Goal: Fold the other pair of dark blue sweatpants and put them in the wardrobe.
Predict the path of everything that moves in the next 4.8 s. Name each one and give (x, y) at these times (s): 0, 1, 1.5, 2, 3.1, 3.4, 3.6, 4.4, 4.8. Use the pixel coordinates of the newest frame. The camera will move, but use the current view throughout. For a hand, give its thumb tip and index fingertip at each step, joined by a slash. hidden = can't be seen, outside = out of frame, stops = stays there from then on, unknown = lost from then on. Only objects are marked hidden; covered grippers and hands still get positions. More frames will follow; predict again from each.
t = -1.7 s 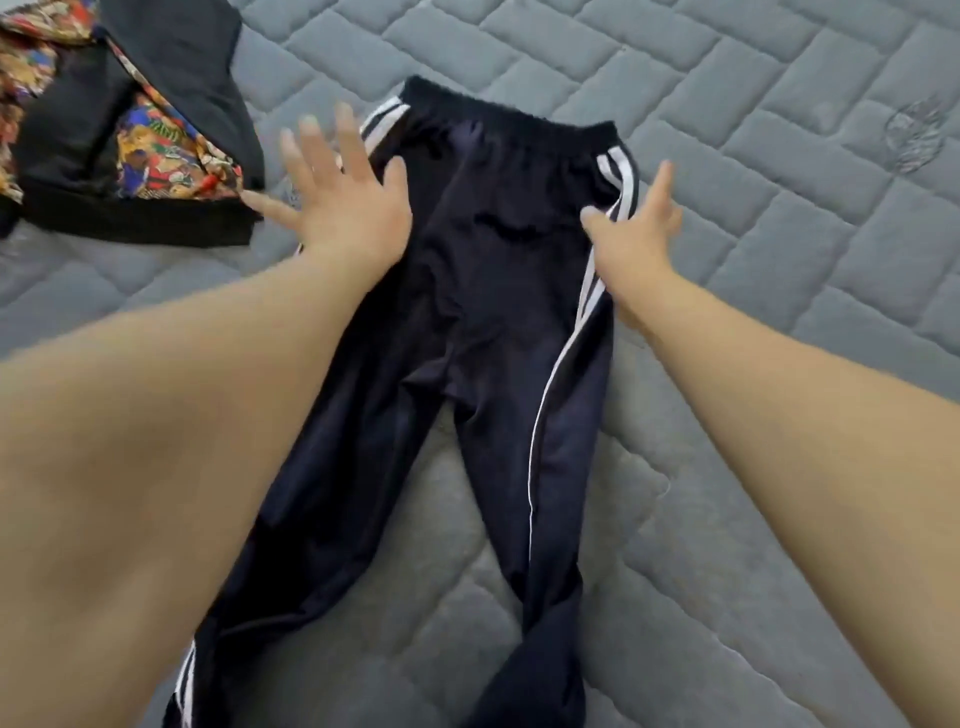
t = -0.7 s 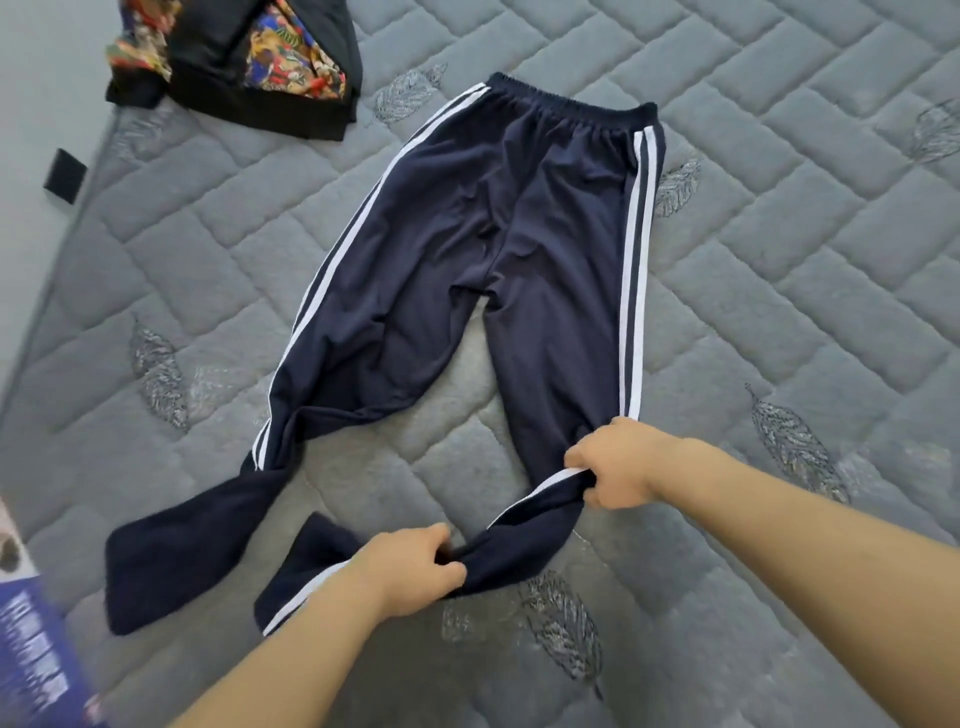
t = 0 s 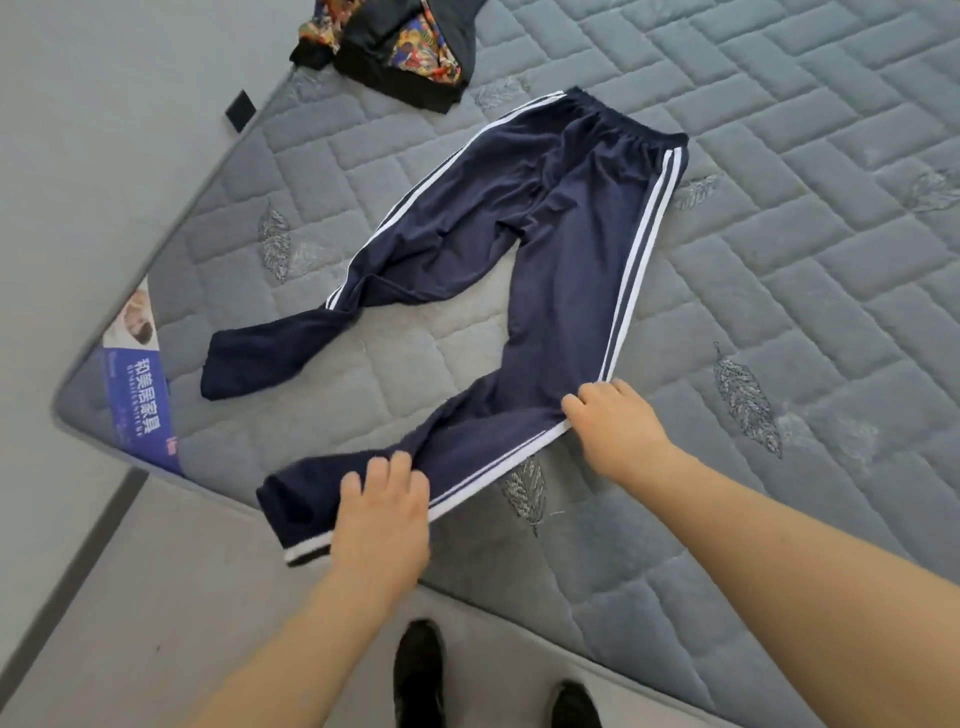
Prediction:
dark blue sweatpants with white stripes: (537, 248) (502, 233) (482, 227) (461, 220) (495, 318) (542, 338) (563, 318) (574, 225) (612, 241)
left hand: (403, 525)/(410, 500) (275, 355)/(272, 310) unknown
right hand: (591, 426)/(574, 412) (370, 305)/(375, 307) unknown

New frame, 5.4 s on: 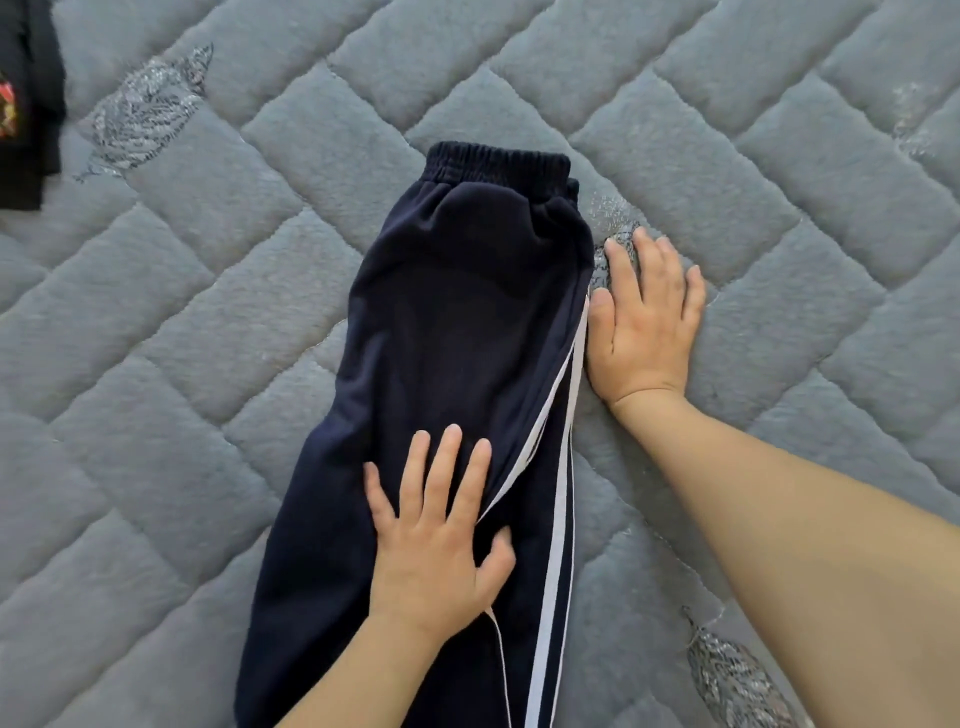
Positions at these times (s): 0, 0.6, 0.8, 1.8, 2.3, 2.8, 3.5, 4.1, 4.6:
dark blue sweatpants with white stripes: (413, 630) (401, 637) (385, 682) outside outside outside outside outside outside
left hand: (497, 535)/(476, 444) (497, 539)/(445, 474) (504, 677)/(480, 677) outside outside outside outside outside (271, 463)/(237, 436)
right hand: (603, 289)/(615, 245) (527, 361)/(554, 371) (520, 420)/(542, 395) outside outside outside outside outside (551, 516)/(535, 508)

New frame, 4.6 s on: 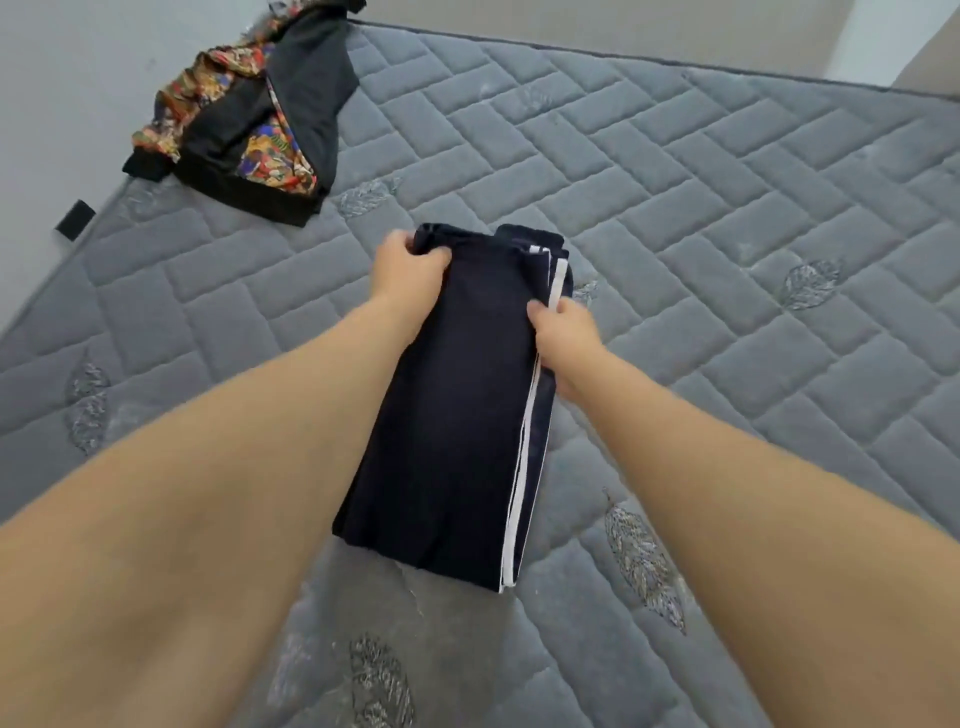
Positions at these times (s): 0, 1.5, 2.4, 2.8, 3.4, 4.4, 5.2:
dark blue sweatpants with white stripes: (458, 413) (466, 403) (477, 381) (468, 467) (470, 488) (454, 566) (464, 503)
left hand: (452, 253)/(438, 252) (455, 290)/(454, 299) (408, 467)/(401, 463) (358, 591)/(338, 579) (372, 642)/(366, 647) (373, 687)/(387, 699) (427, 443)/(418, 428)
right hand: (528, 302)/(522, 313) (529, 300)/(521, 292) (501, 487)/(523, 483) (518, 582)/(528, 607) (529, 601)/(540, 620) outside (506, 456)/(520, 452)

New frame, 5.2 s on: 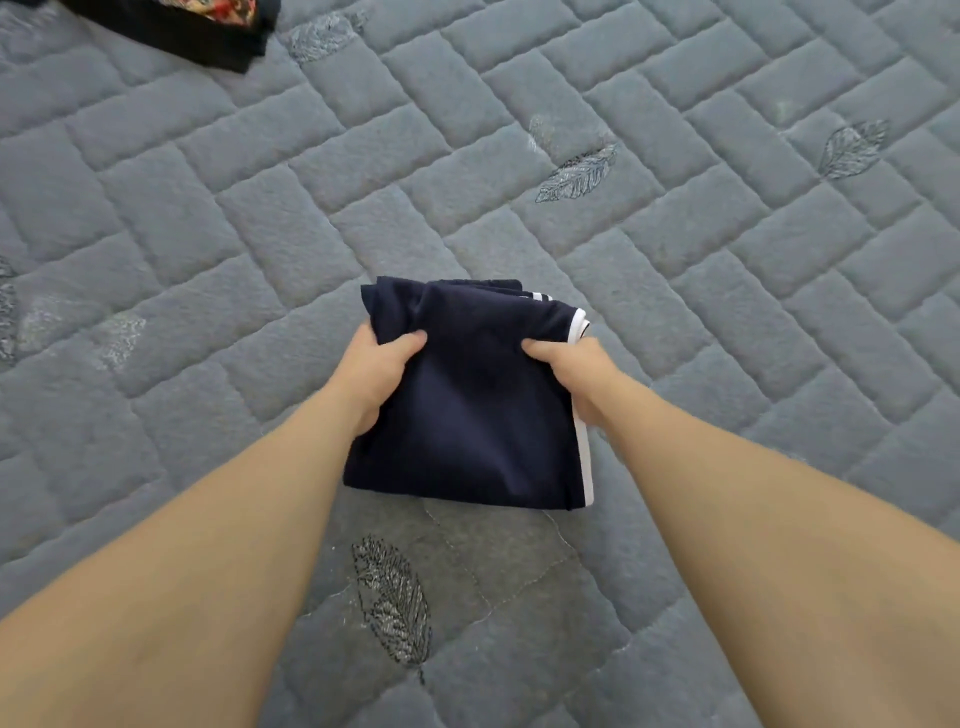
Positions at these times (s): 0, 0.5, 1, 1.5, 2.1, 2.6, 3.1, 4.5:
dark blue sweatpants with white stripes: (473, 398) (714, 509) outside hidden hidden hidden hidden hidden
left hand: (426, 330)/(414, 315) (804, 362)/(741, 377) unknown
right hand: (519, 343)/(532, 342) outside/(904, 510) unknown

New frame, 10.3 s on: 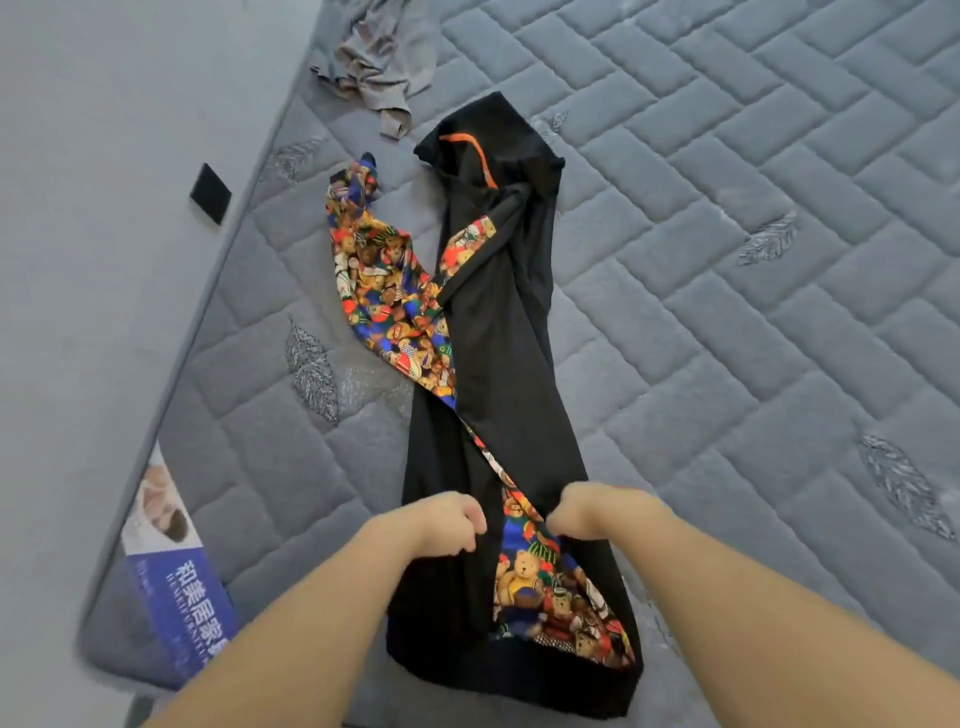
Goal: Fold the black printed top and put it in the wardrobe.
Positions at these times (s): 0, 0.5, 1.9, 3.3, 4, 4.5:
black top with colorful print: (487, 398) (377, 325) outside (581, 157) (527, 94) (592, 147)
left hand: (460, 546)/(480, 546) (370, 322)/(364, 324) outside (409, 243)/(402, 243) (402, 214)/(368, 193) (532, 284)/(479, 239)
right hand: (551, 531)/(564, 525) (443, 412)/(456, 369) outside (549, 251)/(557, 220) stops

